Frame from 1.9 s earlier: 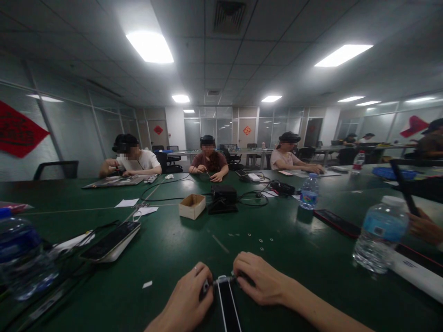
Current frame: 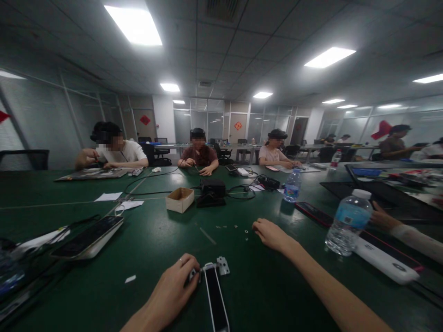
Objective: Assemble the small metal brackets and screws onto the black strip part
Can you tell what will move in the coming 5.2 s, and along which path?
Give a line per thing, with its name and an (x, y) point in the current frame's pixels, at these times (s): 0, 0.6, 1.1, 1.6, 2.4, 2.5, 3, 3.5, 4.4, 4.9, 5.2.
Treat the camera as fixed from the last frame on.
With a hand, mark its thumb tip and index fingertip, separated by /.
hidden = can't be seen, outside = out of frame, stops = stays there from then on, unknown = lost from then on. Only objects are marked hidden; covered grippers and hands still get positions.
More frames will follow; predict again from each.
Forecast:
right hand: (258, 232)/(254, 233) (249, 233)/(243, 232) (251, 234)/(247, 235) (226, 253)/(221, 258) (225, 265)/(219, 266) (225, 266)/(220, 266) (231, 245)/(226, 239) (238, 239)/(236, 241) (226, 263)/(225, 265) (227, 269)/(225, 268) (226, 269)/(225, 269)

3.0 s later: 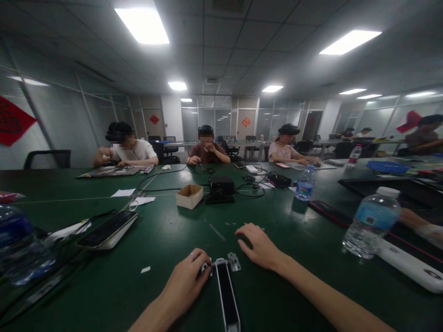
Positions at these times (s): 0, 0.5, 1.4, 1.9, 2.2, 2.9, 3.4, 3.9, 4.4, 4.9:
left hand: (207, 268)/(212, 268) (207, 265)/(212, 263) (203, 261)/(208, 266) (205, 264)/(210, 267) (205, 264)/(211, 266) (204, 259)/(211, 265) (202, 259)/(209, 262) (203, 267)/(212, 268) (205, 269)/(214, 266) (207, 269)/(212, 264)
right hand: (241, 242)/(236, 235) (248, 236)/(246, 238) (236, 259)/(236, 261) (238, 265)/(235, 264) stops

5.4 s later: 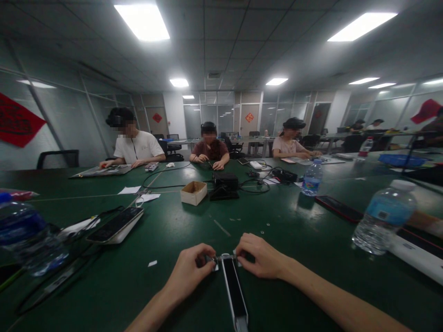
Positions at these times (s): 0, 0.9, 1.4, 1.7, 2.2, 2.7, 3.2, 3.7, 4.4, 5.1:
right hand: (240, 260)/(238, 260) (240, 259)/(237, 258) (259, 228)/(256, 226) (267, 225)/(267, 226) (241, 260)/(237, 257) stops

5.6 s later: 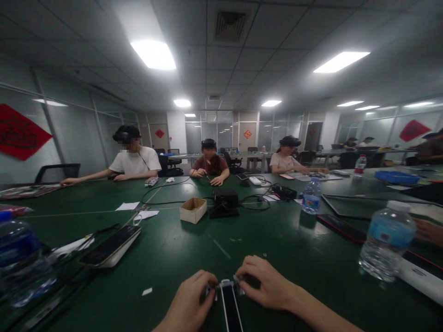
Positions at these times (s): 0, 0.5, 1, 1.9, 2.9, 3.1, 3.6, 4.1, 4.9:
small metal bracket: (210, 291) (211, 290) (213, 285) (214, 281) (217, 283) (216, 284) stops
left hand: (211, 291)/(218, 291) (212, 290)/(220, 291) (213, 284)/(220, 285) (211, 281)/(217, 276) (214, 281)/(218, 281) (212, 281)/(216, 283) (212, 282)/(217, 282) (214, 282)/(217, 283) (216, 286)/(216, 282)
right hand: (243, 285)/(238, 282) (244, 287)/(239, 284) (242, 273)/(238, 275) (256, 254)/(251, 256) (240, 280)/(237, 280) (243, 279)/(240, 277) stops

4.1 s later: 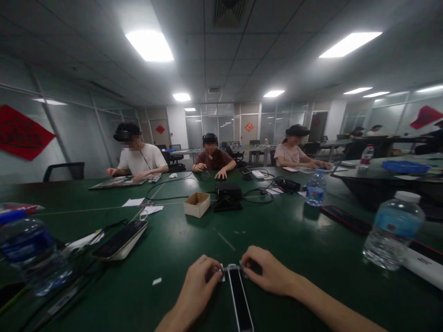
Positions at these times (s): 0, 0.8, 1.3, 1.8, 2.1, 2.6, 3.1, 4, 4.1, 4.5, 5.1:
black strip with silver frame: (240, 299) (240, 299) (240, 299) (240, 299) (240, 299) (241, 301) (228, 271) (307, 213) (306, 212) hidden hidden
left hand: (220, 272)/(222, 272) (222, 275)/(222, 271) (221, 276)/(222, 271) (222, 276)/(223, 271) (221, 276)/(222, 271) (219, 272)/(221, 272) (212, 264)/(216, 266) (215, 271)/(219, 273) (215, 272)/(220, 274) (216, 275)/(221, 277) (216, 276)/(221, 278)
right hand: (247, 269)/(244, 267) (248, 271)/(245, 265) (249, 271)/(246, 267) (249, 271)/(246, 267) (248, 271)/(245, 267) (248, 269)/(245, 264) (235, 307)/(217, 271) (301, 215)/(296, 209) stops

